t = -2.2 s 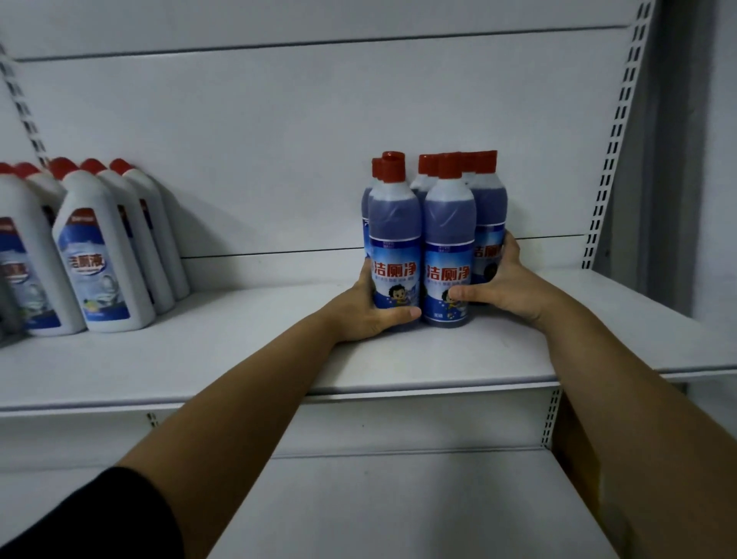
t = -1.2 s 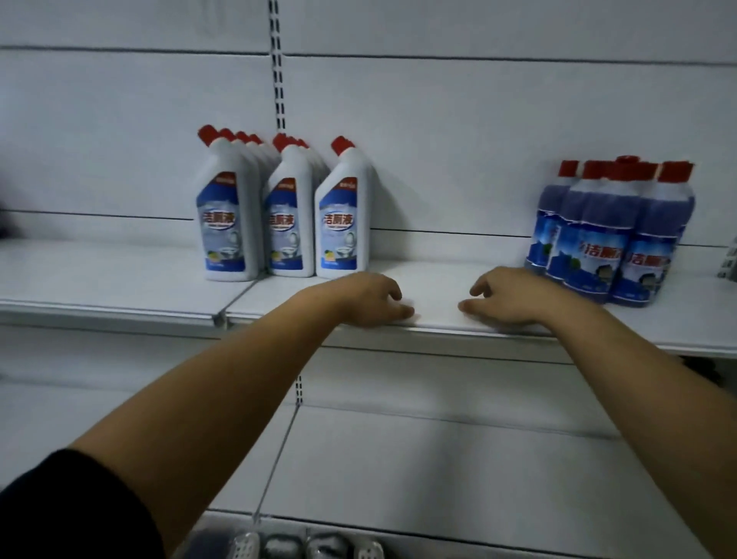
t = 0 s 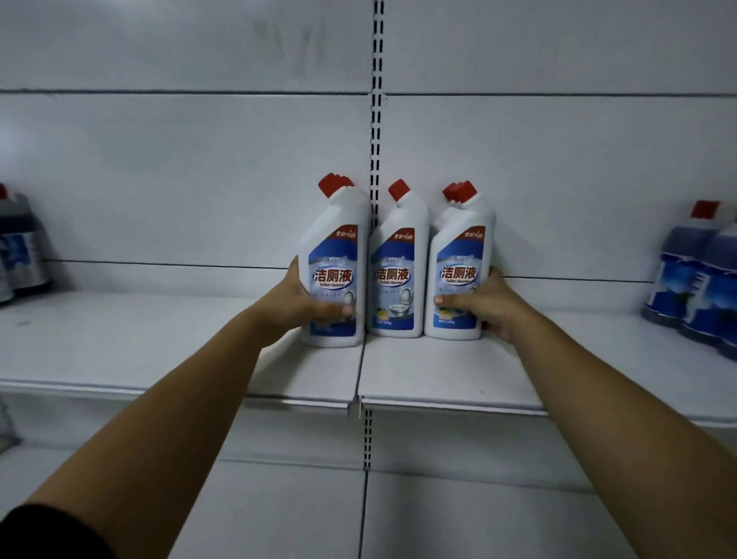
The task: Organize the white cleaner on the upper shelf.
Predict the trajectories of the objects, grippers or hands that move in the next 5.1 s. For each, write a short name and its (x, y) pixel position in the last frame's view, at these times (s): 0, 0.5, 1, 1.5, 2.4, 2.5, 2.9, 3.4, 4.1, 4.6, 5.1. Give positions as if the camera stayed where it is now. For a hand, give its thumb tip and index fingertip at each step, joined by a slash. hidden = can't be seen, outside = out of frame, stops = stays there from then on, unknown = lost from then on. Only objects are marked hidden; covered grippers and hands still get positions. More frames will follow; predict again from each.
bunch of white angled-neck cleaner bottles: (395, 265) (403, 265) (405, 266) (407, 265) (418, 262) (419, 263) (424, 263) (421, 264) (418, 266) (412, 263) (412, 263)
left hand: (351, 309)/(342, 272) (348, 314)/(345, 277) (347, 324)/(345, 280) (349, 326)/(341, 276) (349, 323)/(340, 276) (348, 324)/(338, 276) (348, 323)/(337, 275) (348, 329)/(337, 277) (345, 330)/(345, 284) (334, 343)/(312, 333) (277, 377)/(270, 363)
right hand: (429, 303)/(461, 276) (433, 309)/(440, 290) (436, 323)/(440, 296) (427, 317)/(446, 295) (403, 305)/(490, 259) (406, 309)/(492, 264) (403, 314)/(490, 272) (402, 315)/(490, 274) (406, 319)/(491, 276) (425, 347)/(458, 347) (348, 375)/(348, 359)

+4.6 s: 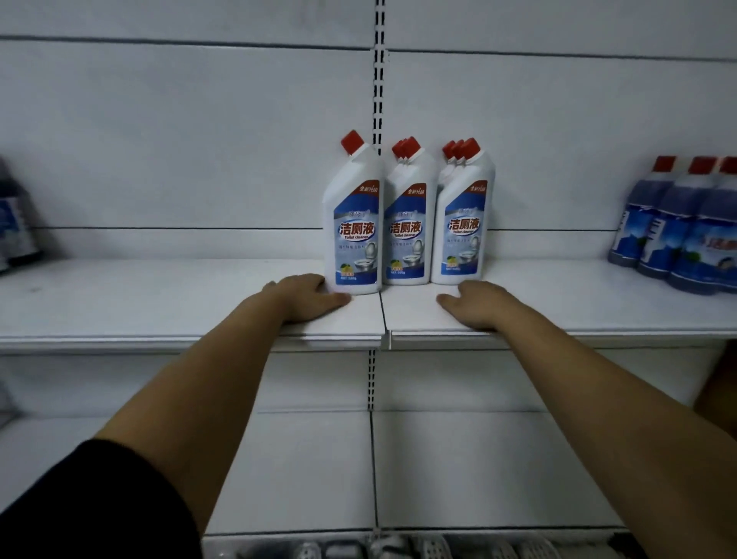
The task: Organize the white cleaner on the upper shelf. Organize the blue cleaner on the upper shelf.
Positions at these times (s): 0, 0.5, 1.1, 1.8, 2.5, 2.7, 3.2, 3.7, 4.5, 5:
bunch of dark blue cleaner bottles with white labels: (14, 221) (14, 221) (14, 221) (14, 221) outside outside outside outside outside outside
left hand: (358, 292)/(326, 288) (315, 323)/(300, 314) (72, 329)/(74, 327) outside outside outside outside outside outside outside
right hand: (435, 292)/(460, 292) (380, 316)/(374, 304) (149, 309)/(160, 290) outside outside outside outside outside outside outside

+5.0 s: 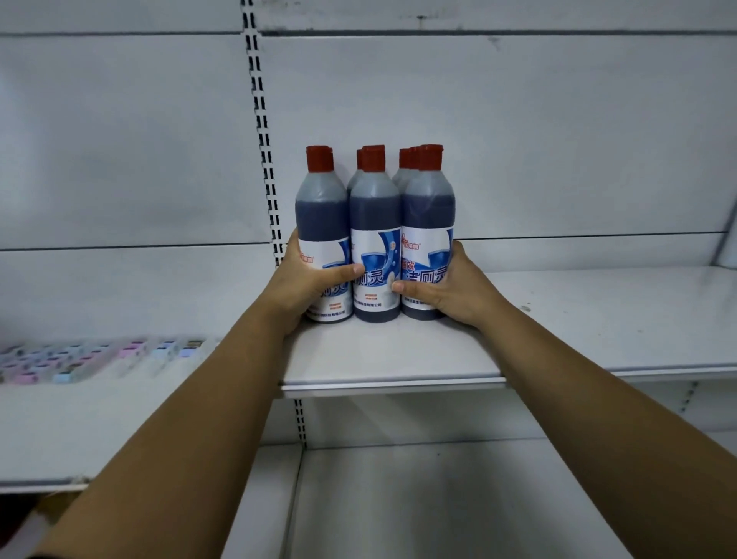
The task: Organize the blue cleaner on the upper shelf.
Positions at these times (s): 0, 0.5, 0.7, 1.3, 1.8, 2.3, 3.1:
left hand: (365, 274)/(336, 234) (364, 274)/(334, 235) (366, 280)/(335, 236) (366, 281)/(327, 236) (348, 305)/(327, 249) (346, 306)/(326, 249) (341, 326)/(314, 314)
right hand: (390, 286)/(423, 242) (396, 282)/(429, 243) (392, 282)/(436, 256) (392, 285)/(433, 253) (391, 295)/(432, 246) (391, 298)/(432, 255) (452, 327)/(461, 317)

